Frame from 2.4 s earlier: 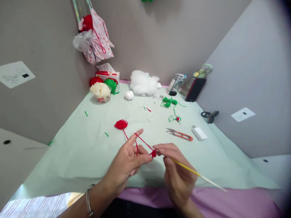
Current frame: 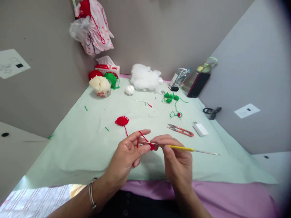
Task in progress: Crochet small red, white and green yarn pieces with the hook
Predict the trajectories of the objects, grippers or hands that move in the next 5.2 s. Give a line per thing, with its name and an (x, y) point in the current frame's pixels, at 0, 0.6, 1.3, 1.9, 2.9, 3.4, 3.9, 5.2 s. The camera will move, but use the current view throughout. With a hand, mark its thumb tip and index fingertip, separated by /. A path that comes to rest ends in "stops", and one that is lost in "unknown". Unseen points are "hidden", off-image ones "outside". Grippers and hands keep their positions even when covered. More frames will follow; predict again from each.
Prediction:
yellow-handled crochet hook: (181, 148) (186, 148) (191, 151) (188, 148) (179, 140) (183, 150) (186, 155) (174, 176)
small red crochet piece: (152, 147) (148, 146) (148, 147) (149, 150) (166, 150) (158, 154) (154, 145) (146, 139)
left hand: (154, 142)/(151, 131) (152, 142)/(150, 133) (150, 144)/(148, 141) (150, 146)/(148, 148) (105, 105)/(103, 106) (131, 117)/(152, 145) (157, 145)/(157, 132) (149, 136)/(145, 123)
right hand: (164, 143)/(157, 144) (169, 143)/(161, 143) (172, 146)/(165, 146) (171, 146)/(163, 147) (175, 138)/(169, 143) (168, 148)/(161, 149) (162, 147)/(156, 144) (155, 155)/(146, 150)

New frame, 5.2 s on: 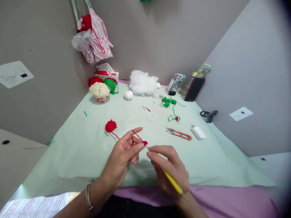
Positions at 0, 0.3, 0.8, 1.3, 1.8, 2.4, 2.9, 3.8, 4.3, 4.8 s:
yellow-handled crochet hook: (172, 180) (180, 171) (177, 153) (187, 153) (178, 152) (169, 169) (183, 167) (189, 152) (180, 155) (186, 148)
small red crochet piece: (145, 144) (146, 145) (149, 149) (147, 145) (150, 149) (150, 150) (149, 150) (149, 145) (152, 148) (148, 147)
left hand: (148, 141)/(143, 128) (148, 144)/(144, 130) (153, 149)/(151, 136) (149, 144)/(150, 136) (152, 144)/(152, 136) (157, 150)/(149, 131) (152, 147)/(148, 132) (151, 145)/(152, 137) (153, 144)/(153, 136) (150, 145)/(149, 135)
right hand: (154, 159)/(145, 155) (157, 155)/(148, 151) (161, 147)/(155, 147) (166, 148)/(160, 145) (158, 149)/(152, 147) (156, 150)/(150, 147) (160, 155)/(152, 151) (168, 148)/(161, 145) (161, 148)/(155, 148) (170, 146)/(163, 145)

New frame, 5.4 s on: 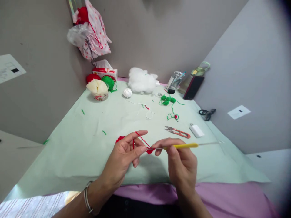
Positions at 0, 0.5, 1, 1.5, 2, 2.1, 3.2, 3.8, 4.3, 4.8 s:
yellow-handled crochet hook: (185, 146) (182, 150) (184, 158) (160, 176) (174, 152) (168, 156) (165, 147) (168, 151) (176, 150) (178, 150)
small red crochet piece: (150, 151) (148, 148) (146, 145) (148, 145) (151, 149) (148, 146) (151, 147) (150, 144) (147, 146) (146, 147)
left hand: (150, 144)/(148, 133) (150, 145)/(150, 135) (148, 144)/(150, 136) (152, 144)/(151, 134) (153, 148)/(149, 132) (151, 146)/(147, 131) (145, 139)/(143, 129) (151, 147)/(145, 129) (147, 143)/(143, 128) (146, 143)/(146, 129)
right hand: (167, 145)/(160, 145) (165, 148)/(157, 147) (161, 150)/(155, 146) (153, 154)/(147, 147) (155, 146)/(150, 145) (149, 148)/(148, 148) (153, 146)/(157, 146) (150, 143)/(156, 145) (157, 144)/(151, 143) (156, 145)/(152, 144)

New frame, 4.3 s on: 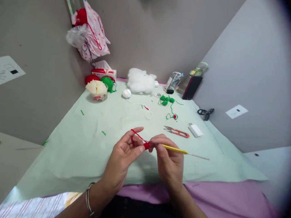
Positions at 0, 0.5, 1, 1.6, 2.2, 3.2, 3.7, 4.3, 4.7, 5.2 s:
yellow-handled crochet hook: (175, 150) (177, 149) (162, 179) (161, 177) (185, 149) (163, 177) (164, 170) (177, 159) (171, 166) (155, 179)
left hand: (146, 143)/(143, 128) (145, 143)/(145, 129) (146, 143)/(146, 132) (147, 142)/(147, 134) (146, 141)/(148, 132) (147, 143)/(146, 132) (149, 143)/(148, 132) (147, 142)/(148, 133) (150, 145)/(147, 130) (149, 144)/(146, 130)
right hand: (156, 144)/(151, 143) (156, 145)/(152, 144) (150, 154)/(142, 148) (150, 152)/(147, 146) (163, 144)/(158, 142) (151, 153)/(145, 147) (151, 150)/(144, 147) (159, 148)/(153, 144) (153, 147)/(147, 144) (150, 155)/(142, 151)

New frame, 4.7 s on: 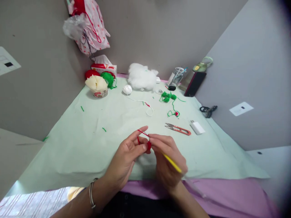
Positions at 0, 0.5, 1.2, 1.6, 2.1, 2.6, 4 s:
yellow-handled crochet hook: (172, 163) (156, 176) (178, 155) (178, 159) (182, 147) (187, 159) (183, 149)
left hand: (151, 142)/(148, 127) (150, 140)/(147, 127) (147, 137)/(148, 129) (149, 138)/(150, 130) (151, 143)/(150, 127) (148, 140)/(149, 130) (151, 141)/(152, 128)
right hand: (154, 144)/(148, 140) (151, 152)/(142, 148) (160, 145)/(153, 141) (159, 145)/(154, 141) (162, 141)/(156, 140) (161, 147)/(154, 143) (161, 143)/(155, 141)

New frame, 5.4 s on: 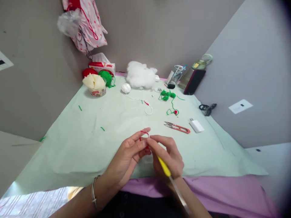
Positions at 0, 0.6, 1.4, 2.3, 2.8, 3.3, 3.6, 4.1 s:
yellow-handled crochet hook: (164, 167) (187, 144) (187, 146) (182, 157) (165, 170) (176, 156) (181, 148) (184, 161)
small red crochet piece: hidden (143, 141) (144, 142) (151, 147) (148, 148) (151, 147) (146, 142) (146, 142)
left hand: (149, 138)/(150, 127) (145, 137)/(144, 136) (146, 137)/(145, 139) (153, 142)/(150, 139) (151, 142)/(147, 127) (152, 141)/(150, 129) (149, 136)/(144, 126) (148, 137)/(143, 124)
right hand: (154, 146)/(148, 140) (169, 140)/(164, 139) (166, 140)/(161, 140) (160, 147)/(154, 144) (151, 148)/(148, 142) (155, 144)/(150, 141) (163, 143)/(157, 140) (162, 148)/(156, 144)

